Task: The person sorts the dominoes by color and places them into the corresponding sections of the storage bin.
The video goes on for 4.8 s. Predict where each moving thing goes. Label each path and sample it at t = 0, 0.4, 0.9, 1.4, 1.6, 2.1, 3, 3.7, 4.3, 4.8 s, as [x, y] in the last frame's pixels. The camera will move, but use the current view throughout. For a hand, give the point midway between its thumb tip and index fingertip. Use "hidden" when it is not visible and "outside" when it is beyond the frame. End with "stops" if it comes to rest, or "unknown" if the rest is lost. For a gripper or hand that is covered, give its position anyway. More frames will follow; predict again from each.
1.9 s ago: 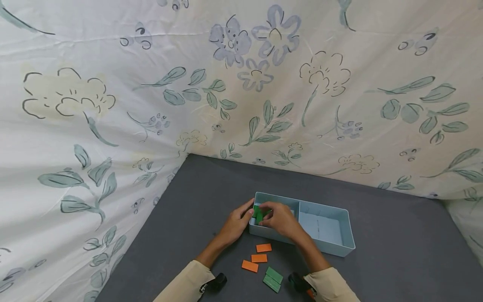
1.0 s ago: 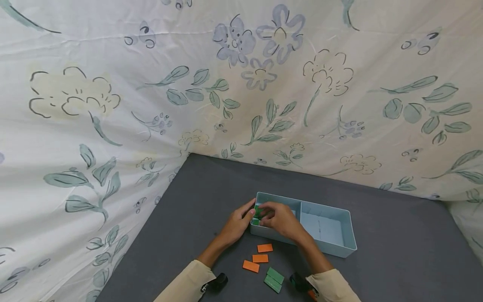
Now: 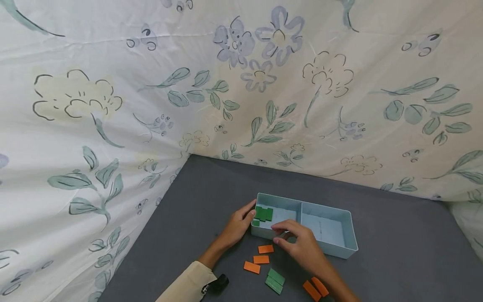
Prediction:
green domino: [276, 276] [276, 276] [276, 276] [276, 278] [277, 279] [278, 278] [277, 268] [278, 241] [273, 223] [268, 217]
right hand: [273, 236] [274, 258] [276, 273] [276, 279] [275, 281] [275, 282] [275, 270] [276, 243] [274, 224] [270, 217]

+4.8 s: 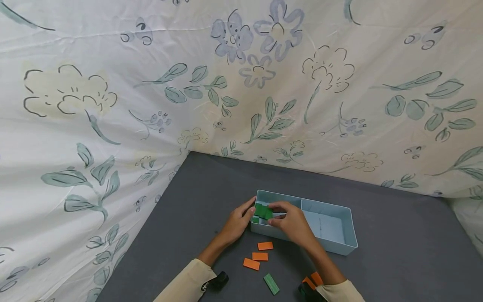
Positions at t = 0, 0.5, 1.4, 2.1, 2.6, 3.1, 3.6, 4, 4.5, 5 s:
right hand: [270, 215] [266, 216] [266, 218] [267, 214] [272, 228] [268, 263] [267, 280] [267, 285] [268, 289] [265, 284]

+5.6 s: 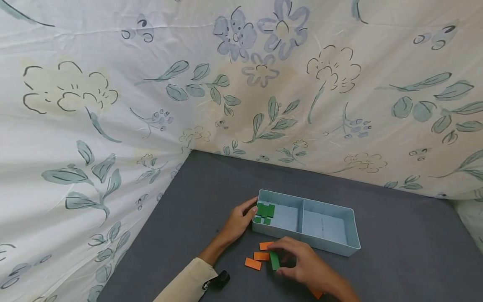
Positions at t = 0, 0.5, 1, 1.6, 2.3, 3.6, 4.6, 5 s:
green domino: [275, 260] [279, 237] [279, 222] [275, 215] [274, 219] stops
right hand: [272, 261] [277, 237] [278, 222] [275, 214] [274, 218] [288, 221] [315, 252] [327, 262]

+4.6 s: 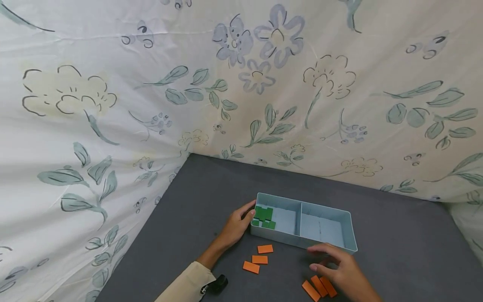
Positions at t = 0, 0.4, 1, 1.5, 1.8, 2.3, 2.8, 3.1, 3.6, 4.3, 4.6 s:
orange domino: [329, 287] [329, 287] [329, 287] [328, 288] [326, 288] [323, 275] [327, 249] [325, 238] [318, 225] [309, 223] [305, 224]
right hand: [311, 258] [322, 267] [325, 286] [323, 287] [322, 287] [324, 275] [329, 248] [325, 237] [319, 224] [310, 223] [306, 225]

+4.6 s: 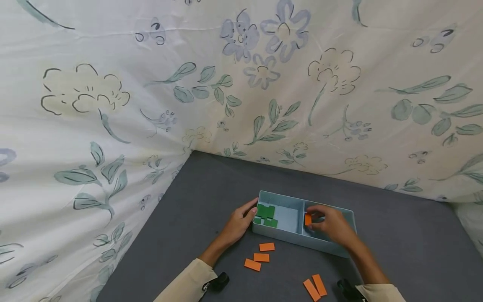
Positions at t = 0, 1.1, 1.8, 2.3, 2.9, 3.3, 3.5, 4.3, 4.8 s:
orange domino: [320, 285] [320, 285] [320, 285] [320, 285] [320, 285] [326, 282] [325, 282] [332, 259] [332, 234]
right hand: [309, 221] [325, 230] [333, 253] [333, 268] [325, 278] [324, 281] [324, 283] [332, 258] [332, 236]

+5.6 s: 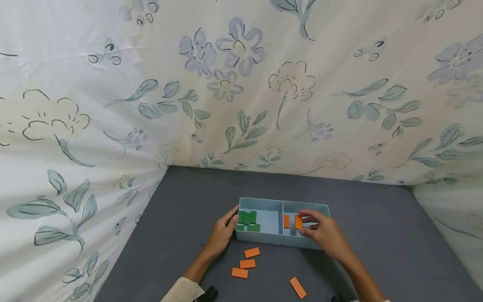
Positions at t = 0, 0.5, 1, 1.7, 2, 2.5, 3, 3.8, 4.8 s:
right hand: [301, 221] [298, 225] [296, 221] [298, 219] [299, 222] [301, 231] [299, 254] [301, 283] [299, 288]

